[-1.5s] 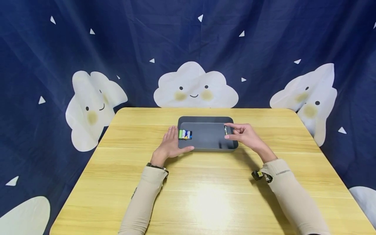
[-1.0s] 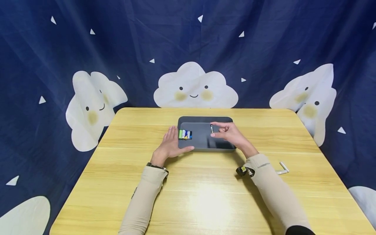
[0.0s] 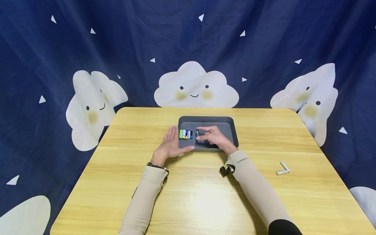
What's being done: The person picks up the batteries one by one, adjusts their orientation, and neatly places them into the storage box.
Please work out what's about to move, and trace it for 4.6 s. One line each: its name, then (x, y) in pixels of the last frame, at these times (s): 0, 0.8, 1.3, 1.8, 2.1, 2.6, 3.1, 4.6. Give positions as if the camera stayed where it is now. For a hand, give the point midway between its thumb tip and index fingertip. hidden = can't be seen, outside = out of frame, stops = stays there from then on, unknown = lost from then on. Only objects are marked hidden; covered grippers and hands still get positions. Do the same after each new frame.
right hand: (195, 133) (193, 135) (191, 135) (190, 135) (190, 135) (198, 130) (226, 130) (284, 168)

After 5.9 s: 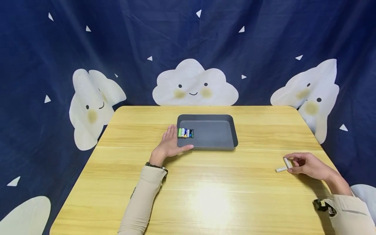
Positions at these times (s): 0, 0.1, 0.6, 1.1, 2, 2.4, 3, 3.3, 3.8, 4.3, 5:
white battery: (287, 163) (288, 163) (285, 152) (271, 141) (238, 129) (224, 126) (210, 128) (205, 129) (200, 132) (196, 134) (194, 133)
right hand: (287, 166) (288, 165) (285, 154) (271, 141) (237, 128) (224, 126) (208, 128) (203, 129) (197, 133) (194, 134) (192, 134)

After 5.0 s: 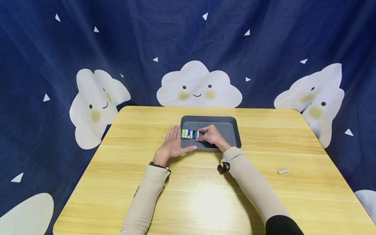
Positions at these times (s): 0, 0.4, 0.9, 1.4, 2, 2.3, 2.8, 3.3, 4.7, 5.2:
right hand: (195, 136) (196, 136) (196, 136) (205, 134) (233, 138) (251, 143) (276, 164) (282, 172) (285, 179) (281, 173)

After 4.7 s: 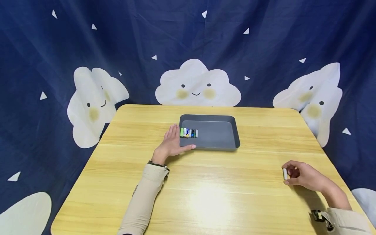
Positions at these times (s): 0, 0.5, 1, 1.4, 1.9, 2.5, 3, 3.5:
white battery: (285, 174) (282, 170) (271, 154) (254, 140) (231, 130) (211, 130) (205, 132) (201, 134)
right hand: (283, 178) (280, 172) (270, 155) (253, 140) (230, 130) (210, 129) (203, 132) (199, 134)

